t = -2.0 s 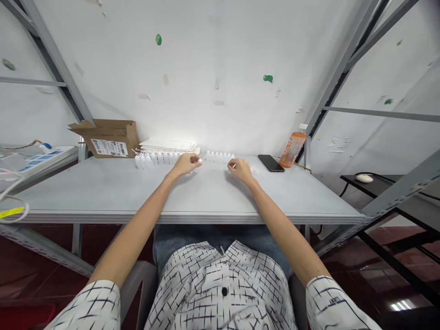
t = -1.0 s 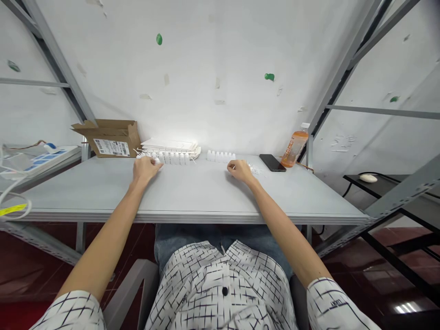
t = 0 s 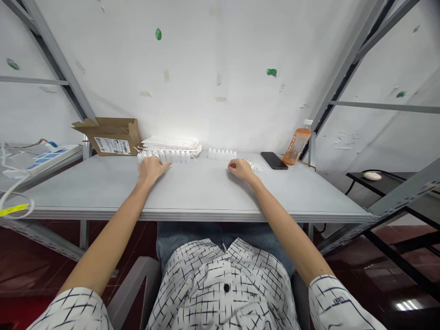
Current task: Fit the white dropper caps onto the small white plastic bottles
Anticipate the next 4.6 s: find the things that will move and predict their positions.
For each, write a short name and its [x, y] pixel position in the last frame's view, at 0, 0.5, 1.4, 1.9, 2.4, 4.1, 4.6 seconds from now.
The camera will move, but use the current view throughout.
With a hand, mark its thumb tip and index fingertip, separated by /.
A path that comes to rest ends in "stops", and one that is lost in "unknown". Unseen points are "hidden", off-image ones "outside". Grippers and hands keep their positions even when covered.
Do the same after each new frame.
small white plastic bottle: [234, 155] [234, 155] [234, 155] [235, 155] [236, 156] [216, 162] [217, 162]
left hand: [171, 163]/[163, 168] [210, 163]/[204, 168] [217, 158]/[213, 159] [213, 160]/[213, 162] [217, 161]/[215, 161] [218, 164]/[217, 163] [218, 165]/[217, 164]
right hand: [233, 167]/[228, 170] [226, 166]/[226, 168] [238, 154]/[233, 154] [235, 157]/[233, 150] [236, 155]/[234, 153] unknown

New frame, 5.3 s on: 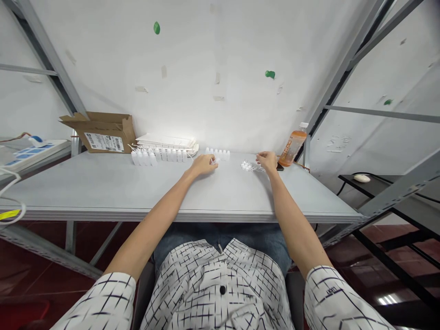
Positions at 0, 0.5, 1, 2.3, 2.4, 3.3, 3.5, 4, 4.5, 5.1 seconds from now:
small white plastic bottle: [214, 161] [216, 161] [215, 162] [216, 162] [216, 162] [223, 164] stops
small white dropper tip: hidden hidden hidden [253, 156] [252, 156] [227, 162] stops
left hand: [216, 165]/[214, 164] [216, 165]/[214, 164] [216, 165]/[214, 164] [216, 165]/[214, 164] [216, 165]/[214, 164] [225, 168]/[223, 167] [225, 168]/[223, 167] [225, 166]/[223, 168] [227, 163]/[226, 166] [227, 161]/[223, 164]

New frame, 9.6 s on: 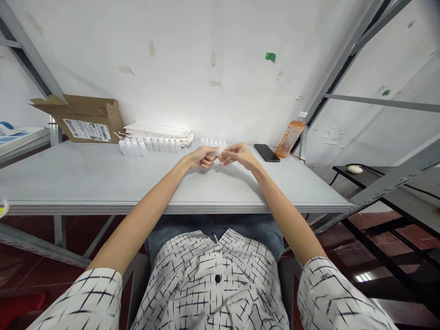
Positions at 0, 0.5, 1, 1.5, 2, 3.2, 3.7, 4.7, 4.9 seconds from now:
left hand: [220, 148]/[215, 157] [222, 151]/[213, 158] [224, 152]/[216, 160] [225, 151]/[217, 158] [225, 153]/[218, 159] [222, 147]/[215, 153] [223, 148]/[217, 152] [224, 156]/[221, 153] [225, 156]/[220, 156]

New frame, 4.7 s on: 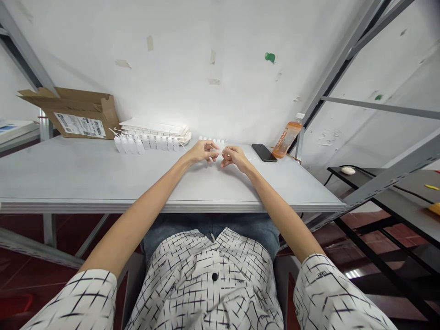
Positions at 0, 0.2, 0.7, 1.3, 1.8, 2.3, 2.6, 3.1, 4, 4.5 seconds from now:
small white dropper tip: [221, 157] [222, 156] [216, 150] [217, 151] [219, 152] hidden hidden hidden hidden hidden
white dropper cap: hidden hidden hidden [241, 155] [236, 149] [227, 152] [225, 154] stops
right hand: [221, 153]/[226, 155] [219, 151]/[223, 155] [246, 147]/[243, 147] [245, 158]/[242, 157] [238, 146]/[240, 149] [227, 148]/[232, 151] [224, 152]/[229, 154] [222, 156]/[225, 153] stops

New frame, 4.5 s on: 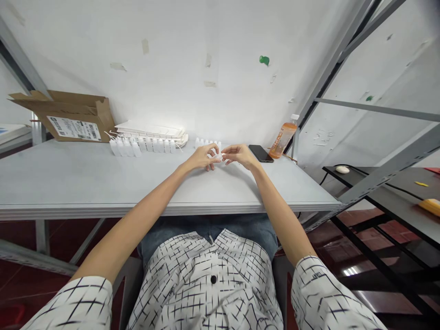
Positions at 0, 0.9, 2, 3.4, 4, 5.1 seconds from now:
small white plastic bottle: [217, 158] [217, 158] [217, 158] [213, 157] [199, 154] [205, 155]
white dropper cap: [221, 156] [222, 156] [222, 157] [217, 155] [204, 153] [210, 154]
left hand: [223, 162]/[219, 154] [223, 161]/[218, 154] [222, 161]/[218, 154] [221, 159]/[215, 154] [208, 157]/[200, 152] [210, 158]/[205, 152]
right hand: [221, 157]/[223, 154] [221, 158]/[223, 154] [219, 153]/[222, 154] [214, 149]/[222, 160] [204, 149]/[207, 158] [208, 149]/[215, 157]

